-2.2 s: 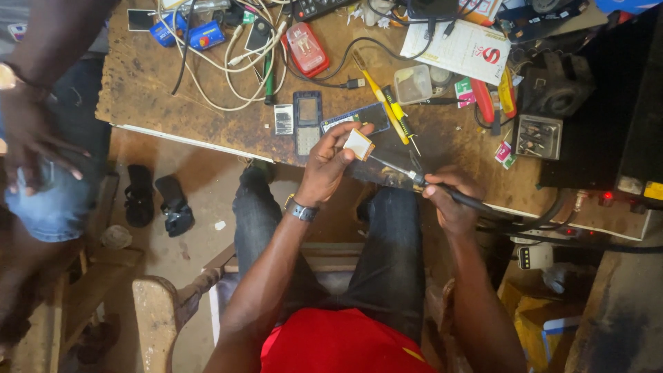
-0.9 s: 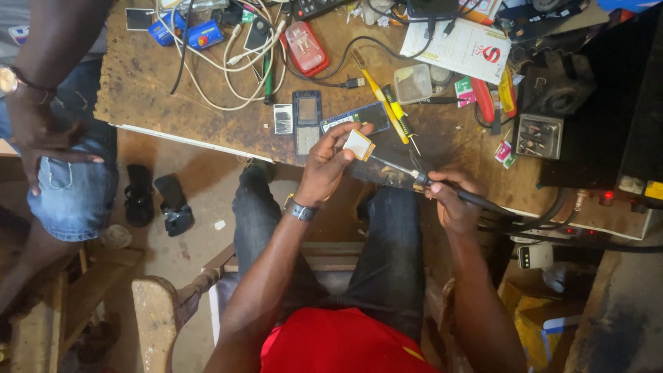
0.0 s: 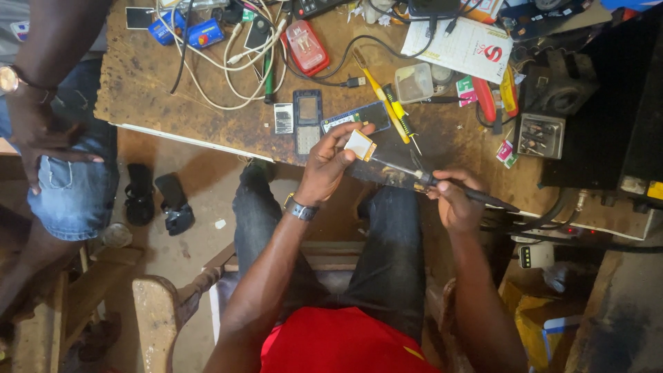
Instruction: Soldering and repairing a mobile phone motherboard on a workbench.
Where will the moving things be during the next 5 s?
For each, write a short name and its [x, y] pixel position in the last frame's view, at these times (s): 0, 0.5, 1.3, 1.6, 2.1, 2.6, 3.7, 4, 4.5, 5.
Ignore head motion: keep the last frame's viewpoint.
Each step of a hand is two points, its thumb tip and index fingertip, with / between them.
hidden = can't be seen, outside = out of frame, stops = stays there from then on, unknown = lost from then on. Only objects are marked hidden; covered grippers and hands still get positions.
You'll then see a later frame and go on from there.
black-handled soldering iron: [443, 184] [462, 183] [452, 191] stops
left hand: [355, 153]/[359, 122] [360, 156]/[363, 123] [368, 160]/[369, 126] stops
right hand: [440, 184]/[437, 173] [469, 178]/[462, 171] [450, 189]/[451, 180] [446, 187]/[447, 177] [444, 186]/[447, 177] [443, 187]/[445, 177] stops

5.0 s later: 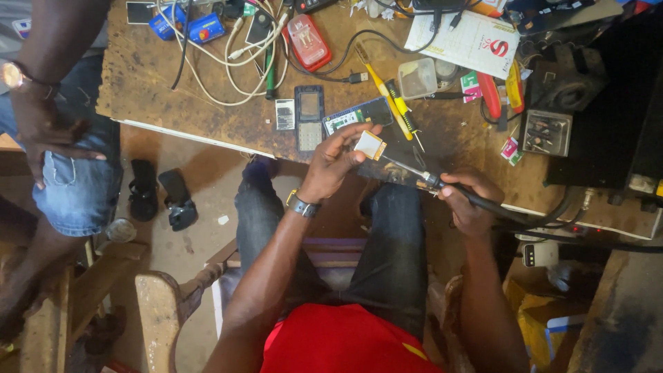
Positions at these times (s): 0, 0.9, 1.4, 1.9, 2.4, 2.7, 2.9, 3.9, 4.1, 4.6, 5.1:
black-handled soldering iron: [450, 189] [452, 187] [451, 186] [460, 185] [452, 192] [444, 198] [441, 197] [436, 199] [438, 198] [425, 202] [421, 200]
small phone LCD screen with orange ribbon: [370, 146] [370, 146] [370, 146] [372, 145] [360, 152] [362, 155] [360, 154] [359, 153] [359, 153] [353, 149] [352, 148]
left hand: [368, 156]/[370, 122] [367, 157]/[370, 123] [368, 157]/[370, 123] [365, 150]/[362, 130] [355, 150]/[345, 150] [355, 148]/[345, 157] [355, 148]/[343, 157] [358, 149]/[342, 157] stops
right hand: [442, 187]/[445, 177] [447, 187]/[449, 178] [445, 185]/[447, 175] [460, 184]/[460, 176] [454, 194]/[453, 180] [440, 200]/[442, 186] [437, 202]/[440, 188] [430, 205]/[433, 191] [432, 204]/[437, 190] [417, 207]/[426, 196] [412, 205]/[418, 194]

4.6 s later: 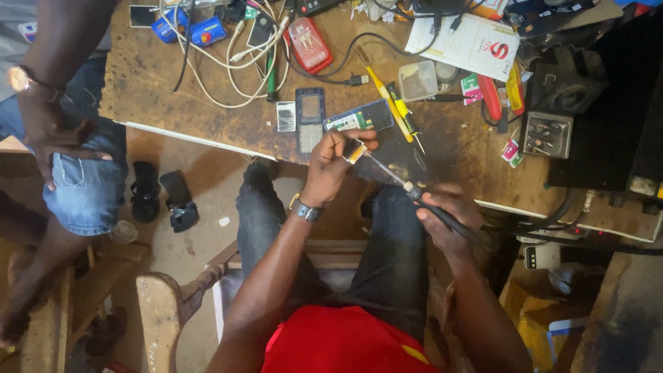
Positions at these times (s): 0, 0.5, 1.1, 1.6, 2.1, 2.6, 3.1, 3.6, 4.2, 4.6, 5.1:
black-handled soldering iron: [426, 203] [421, 202] [419, 202] [417, 202] [418, 202] [417, 203] [436, 176] [403, 157] [409, 143] [404, 148] [404, 147]
small phone LCD screen with orange ribbon: [353, 150] [353, 149] [352, 150] [351, 150] [351, 150] [351, 151] [370, 179] [368, 182] [370, 131] [371, 144] [368, 140]
blue phone body with motherboard: [358, 119] [358, 119] [358, 119] [358, 119] [358, 119] [358, 119] [358, 119] [358, 119] [358, 119] [359, 122] [373, 134]
left hand: [358, 152]/[338, 156] [359, 150]/[340, 154] [358, 151]/[339, 155] [359, 151]/[340, 155] [359, 151]/[340, 155] [359, 151]/[340, 155] [369, 178]/[361, 175] [382, 204]/[369, 166] [381, 142]/[372, 116] [383, 158]/[373, 128] [378, 152]/[369, 123]
right hand: [417, 209]/[426, 198] [412, 206]/[419, 195] [411, 208]/[417, 195] [410, 207]/[417, 195] [411, 209]/[417, 197] [407, 210]/[414, 197] [419, 207]/[435, 185] [380, 177]/[396, 144] [396, 142]/[402, 121] [394, 151]/[395, 129] [396, 153]/[397, 130]

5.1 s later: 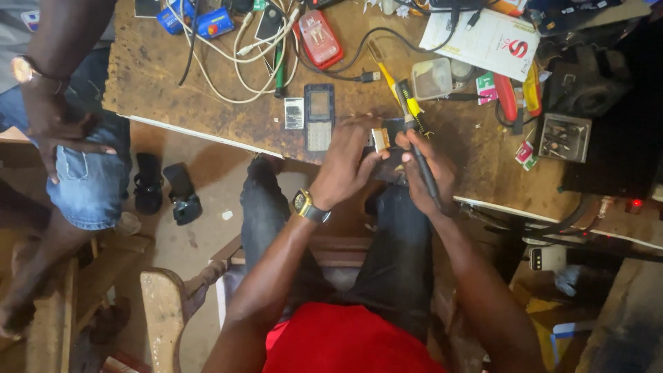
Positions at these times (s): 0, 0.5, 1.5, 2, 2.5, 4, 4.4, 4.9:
black-handled soldering iron: [417, 148] [420, 148] [420, 149] [437, 182] [434, 188] [428, 193] stops
small phone LCD screen with orange ribbon: [379, 140] [389, 140] [368, 148] stops
left hand: [389, 153]/[382, 122] [395, 156]/[385, 127] [377, 162]/[371, 131] stops
right hand: [409, 154]/[410, 131] [412, 152]/[415, 130] [410, 155]/[413, 133] [434, 194]/[439, 170] [427, 192]/[430, 174] [413, 190]/[416, 181] stops

